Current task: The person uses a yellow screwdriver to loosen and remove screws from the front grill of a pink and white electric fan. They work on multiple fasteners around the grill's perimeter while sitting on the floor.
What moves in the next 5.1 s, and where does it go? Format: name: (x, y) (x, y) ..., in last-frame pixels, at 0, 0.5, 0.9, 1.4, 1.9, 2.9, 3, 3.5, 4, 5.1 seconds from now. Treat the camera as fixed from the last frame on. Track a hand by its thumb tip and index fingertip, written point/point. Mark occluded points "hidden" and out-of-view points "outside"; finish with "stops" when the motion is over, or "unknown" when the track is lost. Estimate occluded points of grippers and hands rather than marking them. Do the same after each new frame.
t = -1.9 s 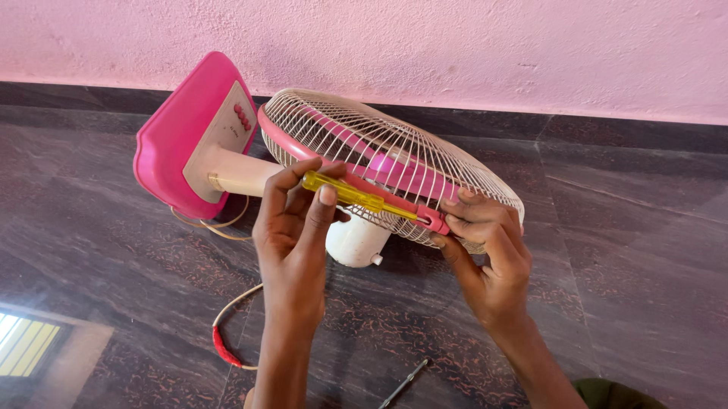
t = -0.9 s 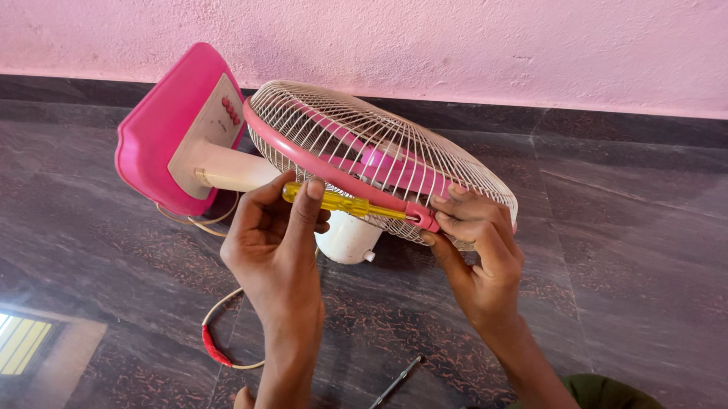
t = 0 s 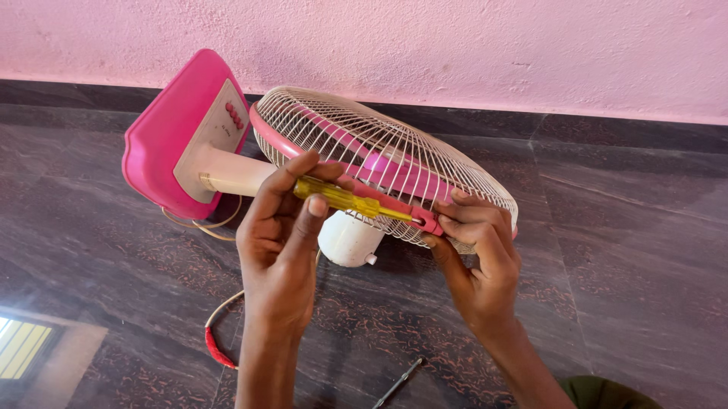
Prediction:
left hand: (319, 200)/(312, 161) (318, 193)/(307, 168) (327, 195)/(304, 168) (321, 196)/(310, 177) (323, 197)/(313, 178) (325, 200)/(305, 175) (324, 201)/(307, 173) (324, 203)/(307, 176) (322, 197)/(316, 182) (323, 200)/(320, 177)

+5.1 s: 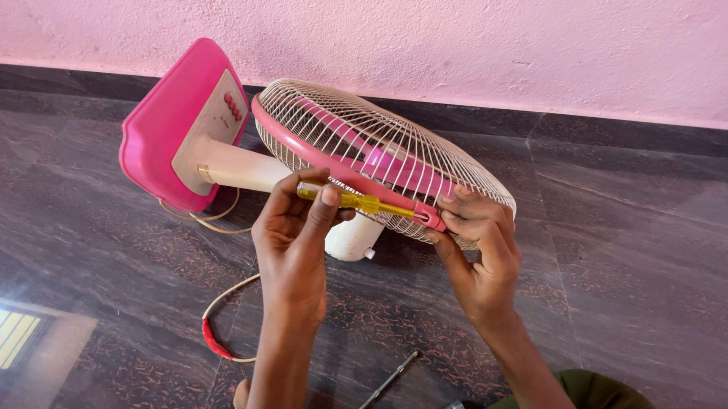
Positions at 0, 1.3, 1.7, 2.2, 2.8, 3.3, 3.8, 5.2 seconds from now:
left hand: (329, 191)/(326, 168) (324, 188)/(315, 173) (317, 185)/(316, 173) (313, 186)/(316, 172) (314, 188)/(317, 172) (322, 183)/(322, 161) (328, 181)/(321, 160) (324, 190)/(322, 155)

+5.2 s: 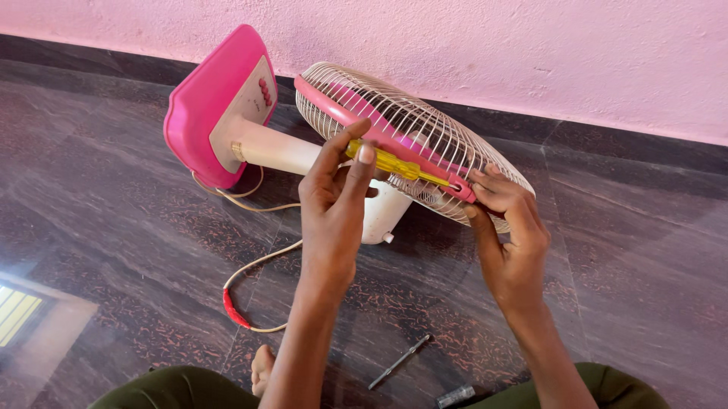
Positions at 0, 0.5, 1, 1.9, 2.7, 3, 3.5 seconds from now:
yellow screwdriver: (398, 166) (329, 173) (386, 268) (409, 281) (393, 274) stops
left hand: (370, 153)/(368, 124) (308, 153)/(303, 143) (379, 249)/(370, 251) (310, 174)/(308, 126) (313, 180)/(309, 145) (315, 183)/(307, 151) (332, 184)/(322, 153)
right hand: (466, 205)/(474, 196) (468, 211)/(481, 193) (397, 287)/(393, 262) (413, 293)/(414, 272) (364, 194)/(380, 183) (372, 198)/(386, 186) (392, 196)/(415, 173)

